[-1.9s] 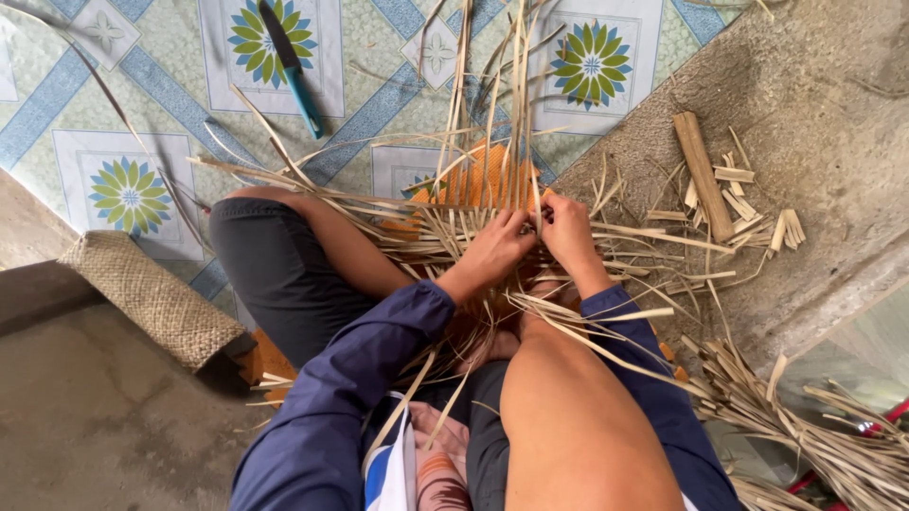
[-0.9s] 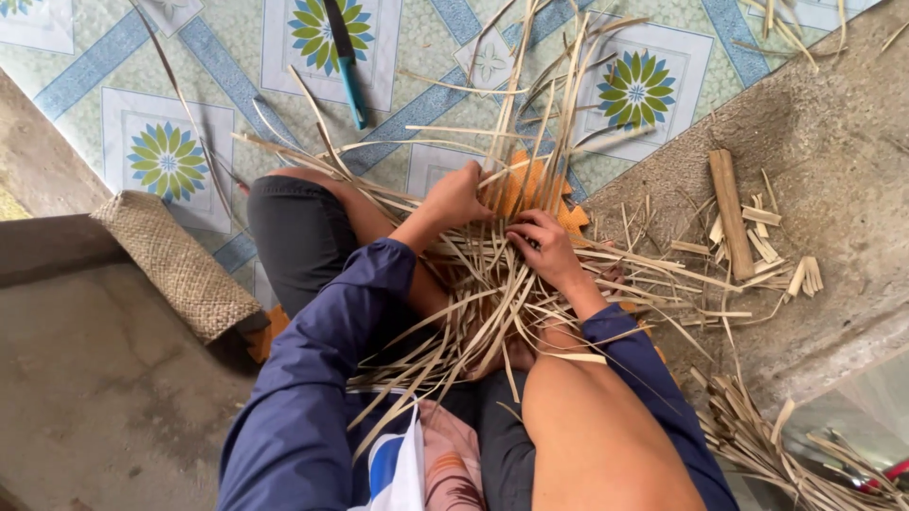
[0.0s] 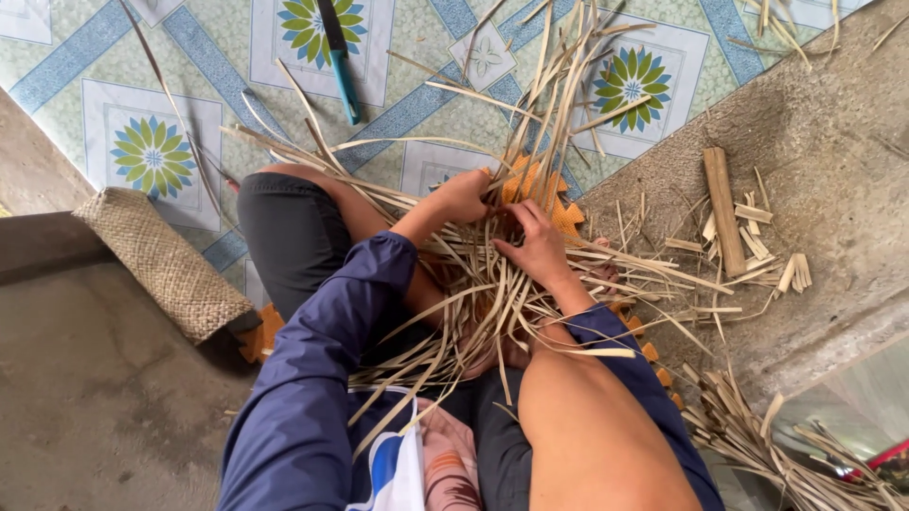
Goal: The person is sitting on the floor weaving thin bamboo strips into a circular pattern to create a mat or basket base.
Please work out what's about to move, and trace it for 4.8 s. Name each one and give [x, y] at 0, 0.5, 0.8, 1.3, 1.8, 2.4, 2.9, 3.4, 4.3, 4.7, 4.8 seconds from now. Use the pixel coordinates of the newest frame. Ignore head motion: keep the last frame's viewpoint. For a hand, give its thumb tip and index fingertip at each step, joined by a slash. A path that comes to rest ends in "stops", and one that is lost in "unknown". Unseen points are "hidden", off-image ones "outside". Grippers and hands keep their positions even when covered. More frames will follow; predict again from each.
left hand: [498, 212]/[483, 201] [489, 208]/[480, 199] [486, 211]/[481, 202] [485, 213]/[479, 207] [497, 219]/[481, 208] [502, 223]/[487, 216] [483, 199]/[478, 197] [479, 198]/[478, 186] [474, 205]/[467, 204] [483, 204]/[473, 196] [481, 204]/[471, 198]
right hand: [492, 240]/[501, 210] [503, 218]/[504, 206] [511, 211]/[509, 201] [509, 222]/[506, 217] [508, 222]/[506, 218] [534, 193]/[526, 196] [491, 216]/[495, 200] [482, 224]/[489, 204] [496, 200]/[495, 195] [495, 197]/[494, 202] [493, 195]/[493, 203]

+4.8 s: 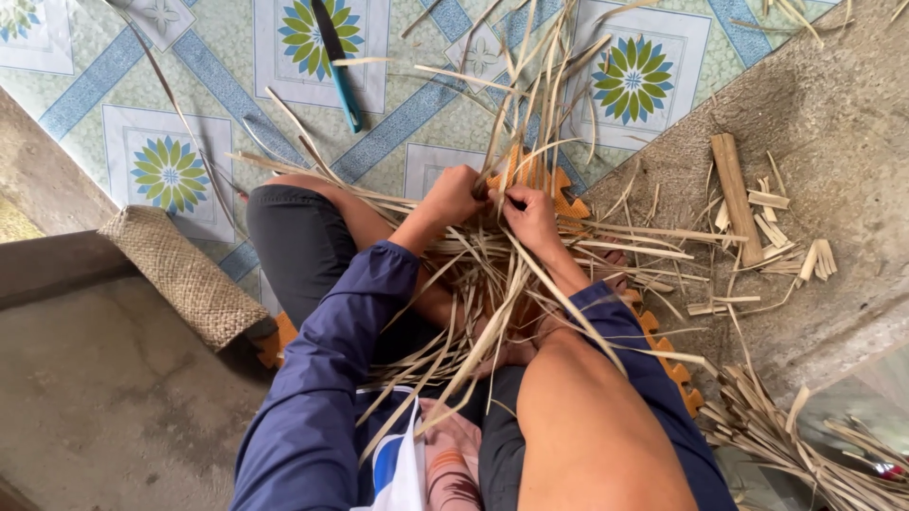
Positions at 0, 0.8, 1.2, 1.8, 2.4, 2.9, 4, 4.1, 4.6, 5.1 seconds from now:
left hand: [484, 205]/[474, 200] [484, 208]/[471, 199] [482, 208]/[476, 202] [477, 207]/[474, 198] [481, 205]/[472, 196] [483, 202]/[473, 205] [476, 209]/[480, 178] [478, 209]/[479, 176] [466, 208]/[471, 204] [469, 207]/[468, 205]
right hand: [493, 196]/[494, 204] [493, 305]/[474, 282] [497, 219]/[492, 215] [492, 220]/[486, 214] [487, 216]/[486, 208] [496, 202]/[491, 197] [469, 217]/[478, 210] [473, 213]/[481, 210] [485, 207]/[486, 203] [485, 217]/[488, 200]

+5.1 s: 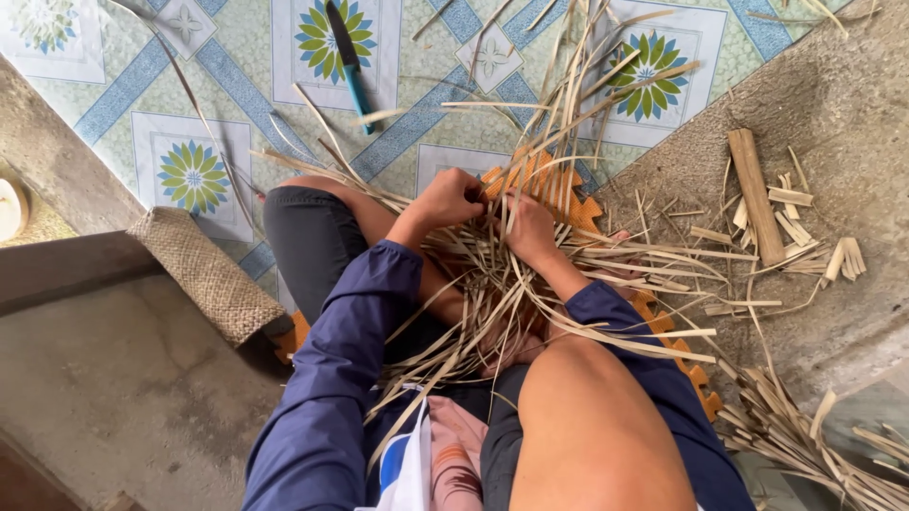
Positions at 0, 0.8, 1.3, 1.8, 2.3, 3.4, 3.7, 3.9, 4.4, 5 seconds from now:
left hand: [477, 210]/[476, 208] [470, 208]/[474, 206] [465, 211]/[474, 209] [474, 216]/[475, 209] [482, 215]/[484, 211] [537, 120]/[535, 119] [505, 110]/[503, 80] [468, 196]/[480, 198] [483, 194]/[479, 191] [478, 192]/[482, 180]
right hand: [494, 219]/[497, 203] [493, 211]/[492, 211] [486, 215]/[488, 210] [494, 210]/[495, 206] [505, 200]/[499, 203] [472, 270]/[459, 251] [489, 224]/[487, 221] [497, 210]/[501, 200] [492, 240]/[490, 222] [479, 215]/[484, 210]

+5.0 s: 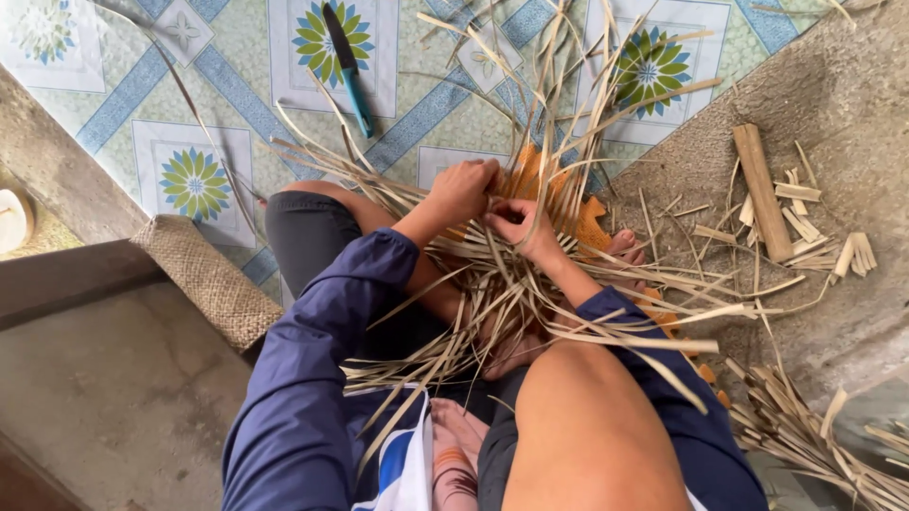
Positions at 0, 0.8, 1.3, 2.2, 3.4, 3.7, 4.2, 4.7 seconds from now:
left hand: [482, 195]/[485, 183] [494, 153]/[473, 135] [472, 207]/[471, 200] [462, 218]/[476, 212] [475, 226]/[477, 213] [478, 228]/[483, 216] [482, 229]/[485, 216] [488, 231]/[488, 215]
right hand: [482, 218]/[488, 213] [494, 330]/[493, 319] [485, 274]/[489, 241] [492, 267]/[517, 230] [493, 268]/[518, 229] [492, 266]/[519, 228] [492, 258]/[519, 229] [492, 258]/[519, 228]

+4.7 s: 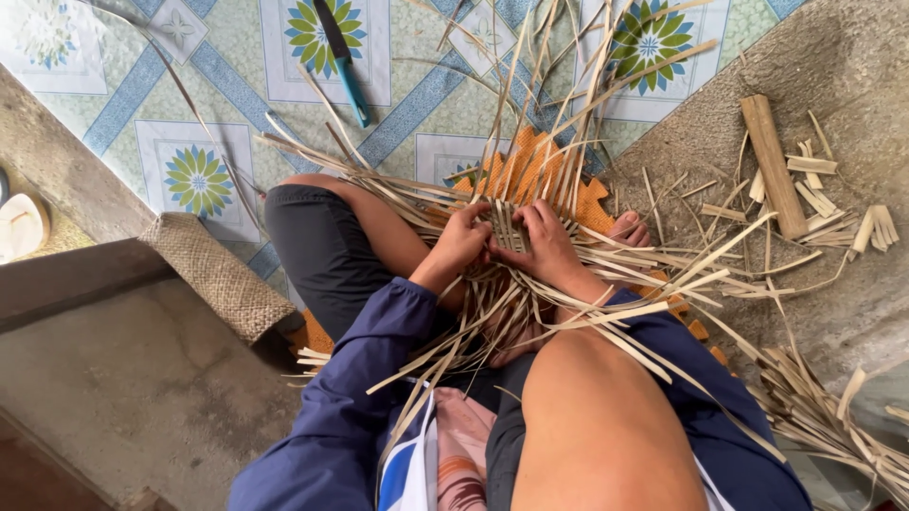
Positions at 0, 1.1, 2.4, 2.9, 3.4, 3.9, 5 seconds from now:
woven base of bamboo strips: [506, 244] [505, 244] [505, 244] [532, 251] [502, 247] [465, 244] [525, 263]
single long thin bamboo strip: [203, 124] [203, 124] [203, 124] [203, 124] [203, 124] [123, 116] [606, 117]
left hand: [485, 224]/[486, 208] [471, 214]/[470, 203] [472, 204]/[482, 187] [517, 242]/[515, 235] [483, 269]/[487, 245] [210, 167]/[182, 164] [425, 185]/[437, 173]
right hand: [490, 251]/[516, 220] [492, 253]/[518, 221] [495, 264]/[512, 225] [555, 244]/[552, 225] [504, 244]/[486, 224] [478, 248]/[464, 233] [818, 59]/[817, 56]

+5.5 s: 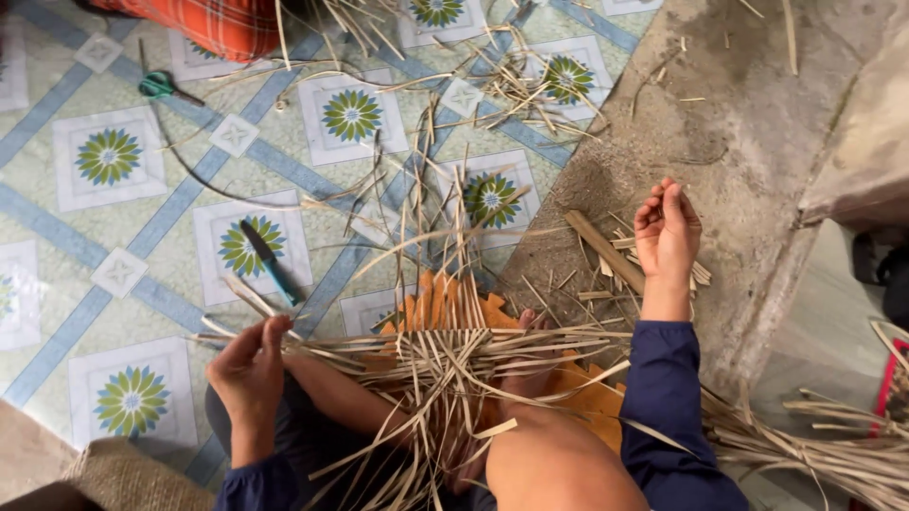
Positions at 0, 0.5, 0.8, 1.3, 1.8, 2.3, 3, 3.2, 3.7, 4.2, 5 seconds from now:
single long thin bamboo strip: [462, 231] [415, 330] [439, 252] [489, 278] [489, 284] [495, 247] [438, 308] [432, 306] [431, 317] stops
left hand: [268, 323]/[270, 316] [105, 303]/[94, 304] [406, 288]/[414, 287] [458, 317]/[463, 311] [331, 350]/[349, 348] [370, 312]/[367, 300] [436, 314]/[433, 310] [412, 305]/[415, 306] [421, 321]/[415, 322] stops
right hand: [678, 192]/[671, 184] [669, 344]/[667, 339] [477, 296]/[479, 286] [508, 250]/[519, 235] [625, 228]/[638, 211] [595, 221]/[571, 199] [436, 301]/[448, 278] [443, 305]/[435, 298] [437, 320]/[437, 319] [444, 324]/[438, 319] [433, 338]/[430, 328]

